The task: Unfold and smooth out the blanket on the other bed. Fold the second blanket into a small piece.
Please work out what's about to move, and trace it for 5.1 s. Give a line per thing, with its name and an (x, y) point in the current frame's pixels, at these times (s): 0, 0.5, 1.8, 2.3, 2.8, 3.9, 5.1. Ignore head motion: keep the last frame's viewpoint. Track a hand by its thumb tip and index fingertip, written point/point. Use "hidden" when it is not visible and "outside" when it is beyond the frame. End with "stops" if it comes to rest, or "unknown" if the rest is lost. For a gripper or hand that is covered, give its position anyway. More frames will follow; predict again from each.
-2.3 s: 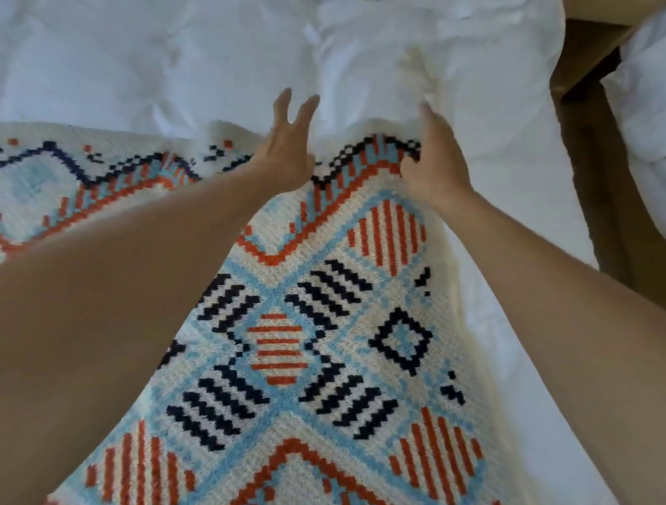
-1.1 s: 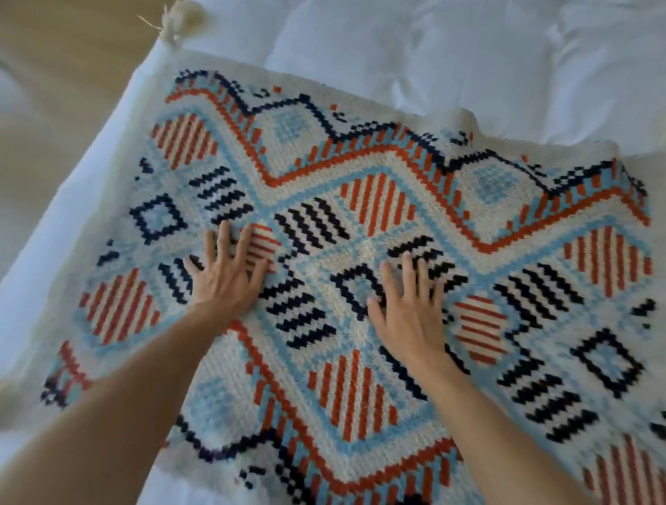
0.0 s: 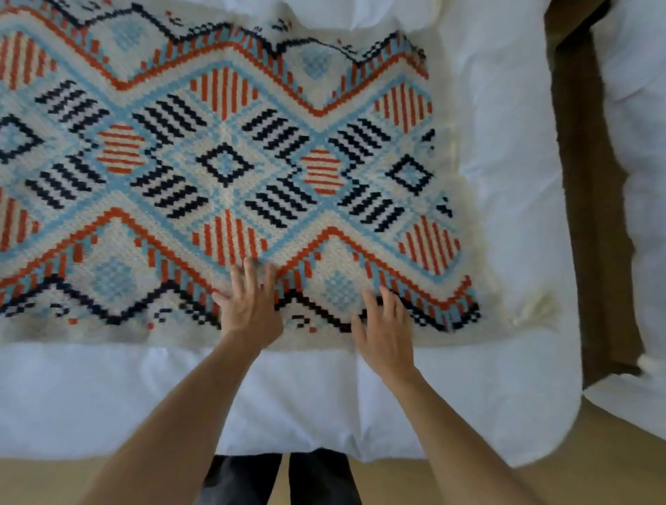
patterned knit blanket with tassels: (219, 172) (219, 172) (187, 185) (180, 185) (166, 186) (128, 174) (91, 160)
left hand: (273, 307)/(268, 258) (391, 329)/(399, 290) (236, 226)/(249, 194) (17, 214)/(39, 176) outside outside outside
right hand: (357, 315)/(368, 299) (504, 326)/(510, 329) (216, 323)/(216, 284) outside outside outside outside

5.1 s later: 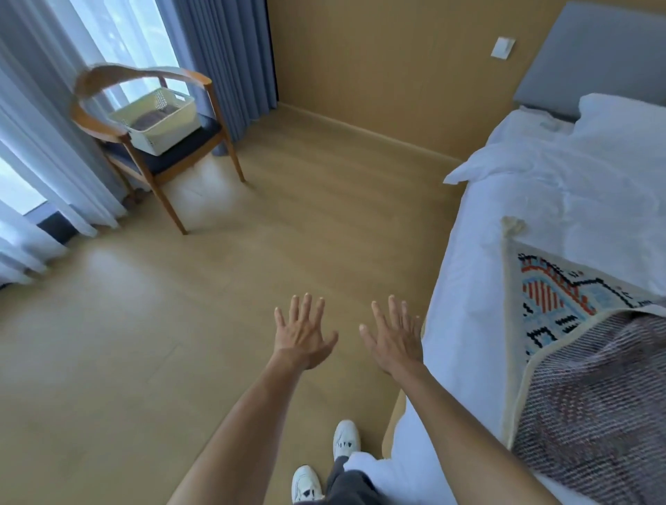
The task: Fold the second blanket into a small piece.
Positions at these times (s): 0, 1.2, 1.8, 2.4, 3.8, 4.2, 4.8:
patterned knit blanket with tassels: (588, 370) (588, 370) (588, 370) (588, 370) (607, 369) (608, 356) (595, 355)
left hand: (337, 326)/(320, 294) (464, 192)/(469, 177) (553, 232)/(574, 231) (601, 272)/(626, 288) (536, 255)/(546, 263) (534, 240)/(538, 246) (509, 238)/(518, 246)
right hand: (364, 322)/(376, 299) (491, 214)/(509, 217) (558, 280)/(573, 300) (556, 312)/(570, 331) (529, 330)/(543, 329) (538, 329)/(541, 325) (509, 328)/(519, 328)

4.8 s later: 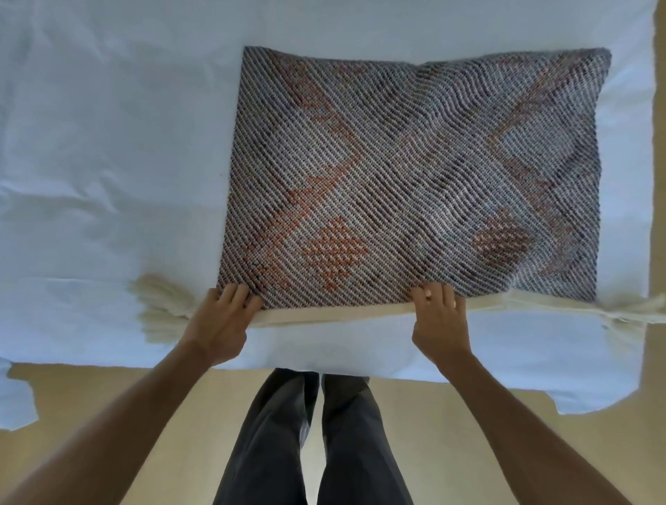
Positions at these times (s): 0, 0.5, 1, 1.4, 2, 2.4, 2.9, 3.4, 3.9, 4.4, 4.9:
patterned knit blanket with tassels: (414, 182) (399, 188) (392, 191) (398, 187) (397, 192) (397, 192) (383, 189) (345, 190) (327, 191) (332, 189) (330, 197)
left hand: (223, 331)/(238, 310) (252, 332)/(274, 314) (378, 305)/(389, 286) (457, 303)/(477, 282) (531, 297)/(521, 283) (568, 239)/(566, 219) (506, 177)/(525, 138) (292, 177)/(296, 126) (240, 196)/(236, 155) (245, 335)/(224, 295) (243, 270)/(220, 254)
right hand: (435, 321)/(425, 303) (496, 323)/(484, 306) (552, 336)/(544, 306) (580, 306)/(567, 303) (607, 306)/(612, 300) (595, 290)/(597, 285) (478, 289)/(476, 250) (278, 300)/(277, 250) (213, 317)/(218, 273) (290, 297)/(284, 283) (329, 266)/(323, 252)

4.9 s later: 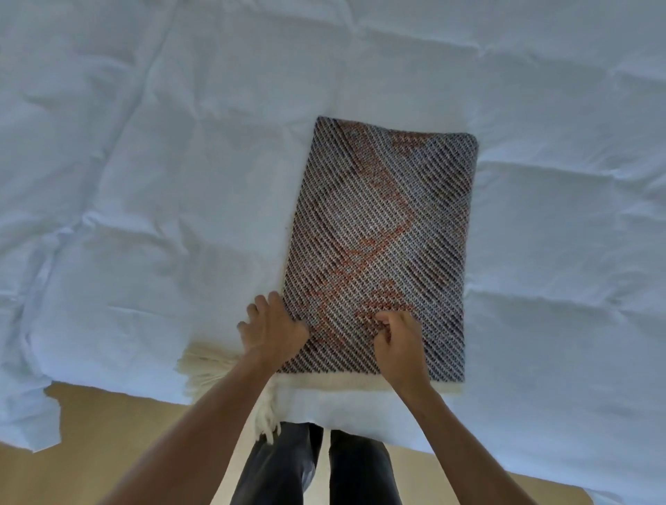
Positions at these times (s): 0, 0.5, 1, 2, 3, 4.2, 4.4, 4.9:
patterned knit blanket with tassels: (378, 255) (373, 264) (373, 264) (374, 287) (370, 320) stops
left hand: (298, 322)/(276, 303) (403, 200)/(403, 170) (366, 151)/(359, 129) (319, 224)/(334, 198) (395, 304)/(382, 262) (330, 314)/(318, 282) (365, 371)/(361, 331) (301, 310)/(280, 298)
right hand: (382, 330)/(376, 315) (416, 219)/(423, 197) (420, 163)/(436, 144) (470, 243)/(469, 217) (410, 295)/(422, 267) (413, 311)/(430, 284) (380, 356)/(388, 321) (440, 326)/(466, 312)

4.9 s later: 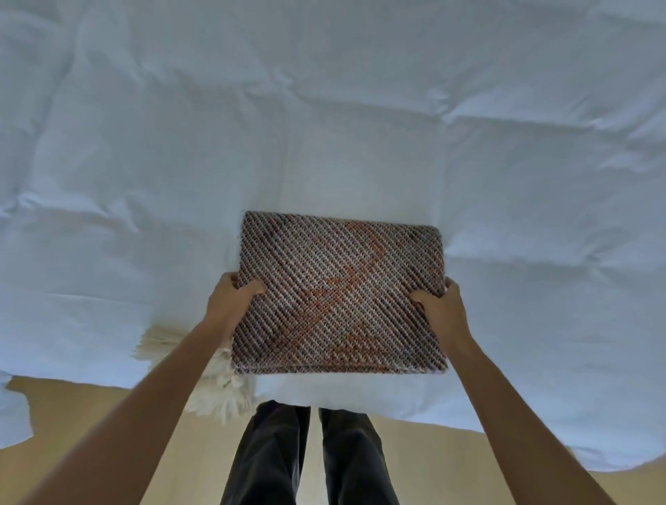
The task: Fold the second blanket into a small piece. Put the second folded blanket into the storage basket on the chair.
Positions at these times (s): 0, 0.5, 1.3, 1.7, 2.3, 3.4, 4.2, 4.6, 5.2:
patterned knit blanket with tassels: (340, 295) (344, 299) (537, 243) outside outside hidden hidden hidden hidden
left hand: (263, 285)/(242, 274) (254, 293)/(255, 274) (258, 100)/outside (428, 64)/(551, 64) outside unknown
right hand: (411, 293)/(439, 277) (422, 319)/(422, 291) outside outside outside unknown

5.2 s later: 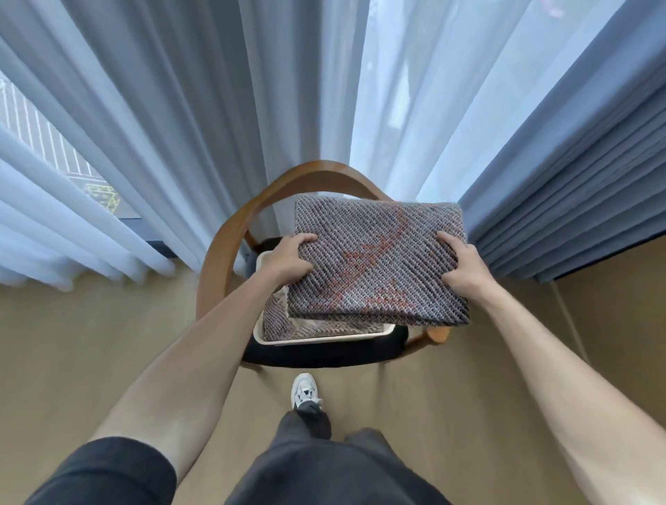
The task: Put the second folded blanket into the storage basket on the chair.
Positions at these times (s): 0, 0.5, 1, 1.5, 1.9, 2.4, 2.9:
patterned knit blanket with tassels: (378, 260) (339, 268) (324, 284) (323, 295) stops
left hand: (308, 267)/(316, 237) (289, 283)/(294, 258) (276, 303)/(277, 280) (304, 288)/(294, 268) (303, 304)/(298, 286) (307, 313)/(301, 290) (307, 302)/(297, 277)
right hand: (451, 277)/(436, 234) (398, 277)/(383, 243) (374, 299)/(364, 271) (342, 285)/(344, 267) (340, 309)/(346, 284) (339, 317)/(350, 289) (342, 302)/(352, 279)

